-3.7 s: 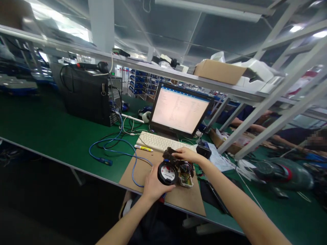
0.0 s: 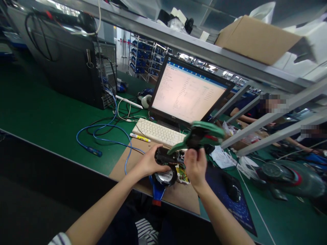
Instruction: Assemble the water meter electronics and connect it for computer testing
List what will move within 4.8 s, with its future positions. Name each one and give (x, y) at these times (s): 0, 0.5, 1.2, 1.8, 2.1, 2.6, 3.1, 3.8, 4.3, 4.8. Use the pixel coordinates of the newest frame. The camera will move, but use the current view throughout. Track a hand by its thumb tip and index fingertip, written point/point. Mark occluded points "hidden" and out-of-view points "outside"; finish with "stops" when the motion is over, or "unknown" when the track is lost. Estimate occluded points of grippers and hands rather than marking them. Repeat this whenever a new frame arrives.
white electronics module with circuit board: (182, 175) (182, 175) (182, 175) (182, 175) (182, 175) (182, 175) (188, 175) (164, 153) stops
black battery holder with wires: (181, 159) (181, 159) (181, 159) (191, 159) (191, 160) (195, 159) (194, 159) hidden hidden hidden
green-handled pliers: (197, 138) (205, 153) (215, 173) (208, 184) stops
left hand: (169, 169)/(163, 146) (168, 170)/(163, 147) (169, 167)/(161, 145) (175, 166)/(174, 148) (177, 166)/(175, 169) (176, 160)/(175, 161) (176, 156)/(174, 159) (161, 153)/(158, 140) (165, 157)/(163, 144) (165, 157)/(162, 145)

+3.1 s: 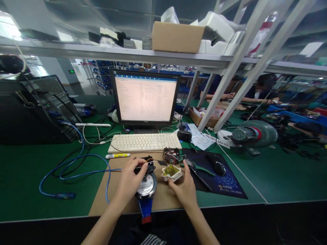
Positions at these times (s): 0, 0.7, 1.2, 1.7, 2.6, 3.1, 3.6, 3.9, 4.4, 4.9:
white electronics module with circuit board: (172, 173) (138, 164) (142, 164) (141, 164) stops
left hand: (146, 163)/(147, 166) (131, 167)/(129, 153) (139, 168)/(137, 154) (138, 168)/(136, 156) (139, 168)/(130, 157) stops
right hand: (170, 176)/(183, 159) (133, 174)/(133, 158) (142, 176)/(142, 165) stops

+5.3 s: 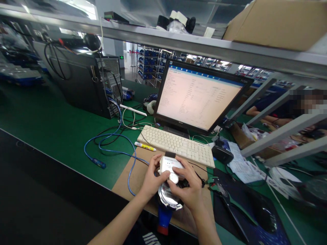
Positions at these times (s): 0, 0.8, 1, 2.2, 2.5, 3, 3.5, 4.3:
blue cable with probe connector: (99, 163) (99, 163) (99, 163) (96, 163) (97, 168) (124, 153) (169, 151) (170, 153)
left hand: (169, 171)/(161, 156) (168, 172)/(161, 156) (169, 172)/(161, 157) (103, 160)/(97, 175) (102, 159)/(99, 166) (129, 153)/(124, 146) (170, 155)/(168, 142) (169, 159)/(167, 145)
right hand: (171, 179)/(173, 171) (170, 179)/(173, 170) (170, 179)/(173, 170) (171, 179)/(183, 156) (181, 184)/(198, 164) (179, 186)/(189, 167) (170, 181)/(186, 159) (170, 181)/(184, 159)

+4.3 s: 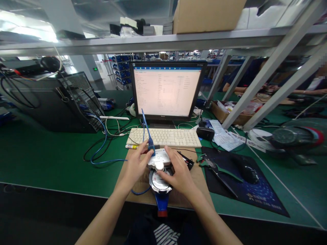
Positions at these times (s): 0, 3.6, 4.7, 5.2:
black computer mouse: (248, 171) hidden (242, 162) (241, 162)

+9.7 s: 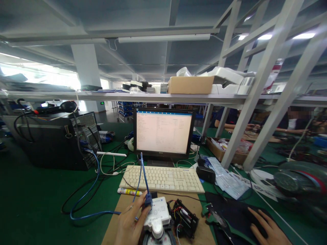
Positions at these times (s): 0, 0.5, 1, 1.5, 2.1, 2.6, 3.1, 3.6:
black computer mouse: (258, 219) (258, 219) (258, 219) (258, 219) (258, 219) (258, 219) (261, 222) (264, 224)

